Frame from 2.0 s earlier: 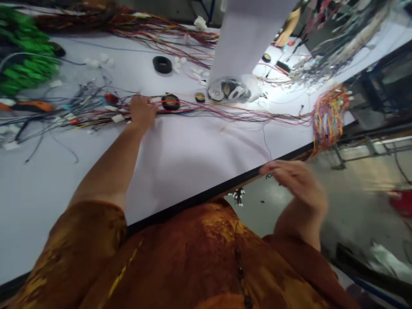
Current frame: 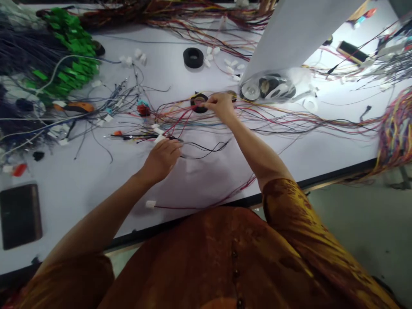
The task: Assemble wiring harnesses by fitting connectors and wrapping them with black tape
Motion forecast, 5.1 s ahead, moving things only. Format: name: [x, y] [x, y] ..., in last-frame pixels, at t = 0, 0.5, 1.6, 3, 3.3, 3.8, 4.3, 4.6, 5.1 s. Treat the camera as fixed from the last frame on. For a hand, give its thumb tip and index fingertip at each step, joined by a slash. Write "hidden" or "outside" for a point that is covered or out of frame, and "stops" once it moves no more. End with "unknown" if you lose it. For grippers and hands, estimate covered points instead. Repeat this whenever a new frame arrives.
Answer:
black branched wire harness: [216, 149] [209, 155] [260, 192] [227, 166] [225, 172] [233, 169] [231, 165] [234, 164] [237, 164]
long multicolored wire bundle: [248, 112] [242, 115] [234, 113] [228, 116] stops
left hand: [176, 154]/[181, 157] [173, 150]/[185, 140] [154, 116]/[159, 113] [125, 182]/[126, 182] [120, 184]/[125, 178] [226, 170]/[229, 161] [220, 179]/[229, 173] [221, 170]/[225, 169] [234, 163]/[232, 163]
right hand: [203, 104]/[207, 106] [206, 157]/[206, 155] [278, 194]/[272, 203] [238, 150]/[243, 152] [240, 165]/[238, 157] [249, 165]/[248, 166] [250, 160]/[242, 158] [250, 165]/[243, 162] [245, 165]/[240, 165]

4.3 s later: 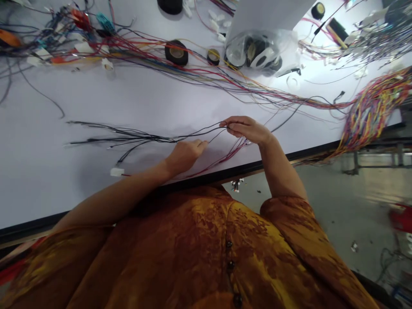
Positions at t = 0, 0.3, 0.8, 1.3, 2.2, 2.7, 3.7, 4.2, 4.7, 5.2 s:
black branched wire harness: [209, 135] [211, 132] [215, 132] [213, 136] [205, 144] [196, 146] [190, 137] [187, 141] [182, 143] [191, 138]
left hand: [197, 149]/[207, 145] [197, 138]/[201, 137] [211, 131]/[209, 131] [204, 122]/[203, 124] [167, 130]/[167, 130] [165, 144]/[170, 146] [144, 150]/[150, 144] [71, 164]/[77, 164] [31, 143]/[54, 151] [33, 171]/[48, 177]
right hand: [228, 128]/[221, 127] [228, 134]/[222, 132] [223, 134]/[219, 135] [217, 135]/[215, 127] [207, 144]/[201, 136] [169, 117]/[171, 124] [153, 154]/[145, 140] [146, 146]/[143, 147] [149, 152]/[148, 153] [157, 122]/[162, 130]

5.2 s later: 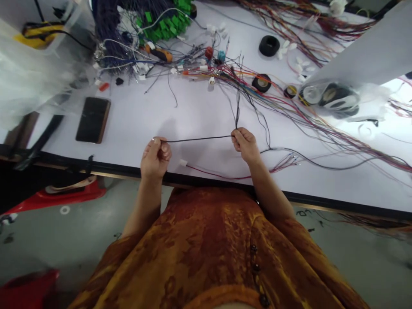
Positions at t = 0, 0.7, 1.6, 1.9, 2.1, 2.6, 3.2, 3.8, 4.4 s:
short red wires with white connector: [238, 178] [229, 174] [246, 165] [243, 166] [240, 170] [242, 178] [225, 161] [223, 164] [235, 162]
black branched wire harness: [265, 150] [263, 154] [265, 151] [267, 152] [269, 151] [273, 153] [269, 159] [268, 158] [252, 161]
left hand: [162, 135]/[165, 142] [187, 165]/[184, 161] [176, 149]/[180, 149] [178, 151]/[180, 149] [181, 153]/[181, 150] [185, 160]/[181, 154] [180, 152]/[173, 148] [176, 156]/[168, 151] [203, 136]/[197, 130]
right hand: [236, 129]/[234, 136] [190, 149]/[192, 151] [192, 158]/[196, 161] [190, 154]/[196, 157] [187, 158]/[193, 162] [187, 163]/[187, 161] [272, 159]/[270, 157] [307, 112]/[304, 110] [266, 93]/[266, 92]

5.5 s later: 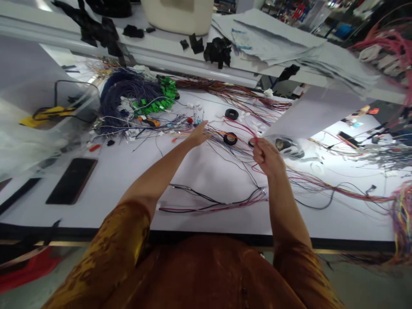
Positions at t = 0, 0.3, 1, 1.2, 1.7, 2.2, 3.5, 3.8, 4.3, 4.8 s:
short red wires with white connector: [216, 209] [216, 209] [216, 209] [216, 209] [216, 209] [216, 209] [224, 210] [223, 210] [226, 213] [205, 208]
black branched wire harness: [245, 200] [245, 200] [245, 200] [245, 200] [245, 200] [245, 200] [232, 207] [230, 207] [230, 206] [239, 206]
red branched wire with white connector: [256, 140] [242, 162] [224, 185] [229, 183] [223, 185] [232, 180] [216, 180] [216, 180] [215, 180] [220, 182]
left hand: [211, 135]/[209, 123] [216, 131]/[219, 140] [153, 148]/[160, 150] [153, 173]/[157, 175] [145, 183]/[149, 185] [148, 194]/[150, 196] [153, 206]/[151, 204] [152, 206]/[151, 203] [161, 209]/[158, 205] [158, 205]/[154, 203]
right hand: [256, 143]/[252, 142] [243, 166]/[238, 165] [222, 189]/[221, 190] [231, 182]/[229, 185] [225, 180]/[225, 187] [230, 177]/[234, 180] [167, 205]/[172, 209] [168, 202]/[172, 208] [165, 205]/[173, 211] [190, 202]/[188, 210]

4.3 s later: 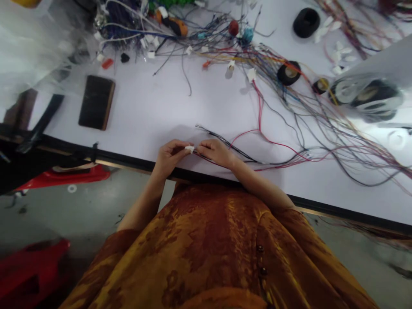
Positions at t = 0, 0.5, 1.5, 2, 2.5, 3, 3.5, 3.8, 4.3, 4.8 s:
short red wires with white connector: [256, 169] [232, 160] [235, 161] [242, 162] [242, 162] [242, 162] [242, 162] [242, 162] [242, 162] [252, 164]
black branched wire harness: [277, 163] [300, 166] [306, 156] [280, 167] [280, 167] [280, 167] [280, 167] [280, 167] [280, 167] [277, 163]
red branched wire with white connector: [260, 130] [263, 133] [264, 145] [265, 142] [265, 142] [265, 142] [265, 142] [265, 142] [265, 142] [260, 144]
yellow branched wire: hidden hidden [300, 53] [323, 27] outside [256, 148] [262, 144] [276, 145] [286, 151] [278, 149]
left hand: [191, 152]/[188, 148] [187, 147]/[182, 145] [185, 148]/[184, 146] [203, 140]/[204, 135] [223, 145]/[226, 142] [230, 89]/[233, 97] [164, 82]/[178, 68] [148, 95]/[170, 97] [194, 134]/[195, 139] [185, 149]/[184, 146]
right hand: [195, 149]/[203, 156] [223, 151]/[219, 159] [312, 47]/[307, 47] [332, 13]/[326, 30] outside/[411, 1] [255, 150]/[246, 153] [255, 149]/[253, 148] [279, 139]/[273, 149] [238, 135]/[240, 118] [196, 143]/[200, 146]

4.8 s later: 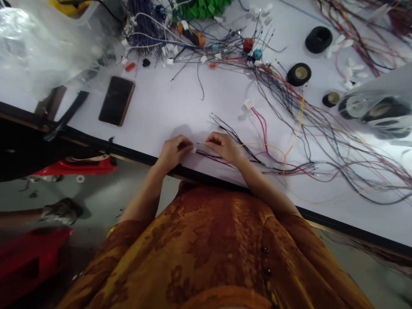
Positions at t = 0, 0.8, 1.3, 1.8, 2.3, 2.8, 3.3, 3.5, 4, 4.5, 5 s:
short red wires with white connector: [257, 170] [255, 169] [254, 172] [240, 162] [240, 160] [263, 168] [256, 167] [256, 166] [256, 165] [258, 161] [258, 161]
black branched wire harness: [283, 170] [279, 171] [286, 170] [296, 163] [304, 157] [309, 169] [293, 175] [293, 175] [290, 174] [291, 171] [291, 174]
black tape roll with tan core: [299, 74] [299, 74] [299, 74] [302, 71] [271, 93] [238, 117] [228, 124] [225, 126] [210, 148] [202, 154] [212, 131]
left hand: [194, 149]/[193, 147] [194, 149]/[192, 143] [196, 145]/[195, 142] [200, 140]/[194, 137] [204, 137]/[198, 135] [216, 133]/[211, 130] [209, 137]/[204, 134] [208, 138]/[203, 135] [208, 135]/[204, 133] [206, 140]/[203, 135] [211, 143]/[206, 137]
right hand: [204, 144]/[208, 147] [200, 145]/[208, 150] [199, 145]/[200, 149] [285, 84]/[281, 82] unknown

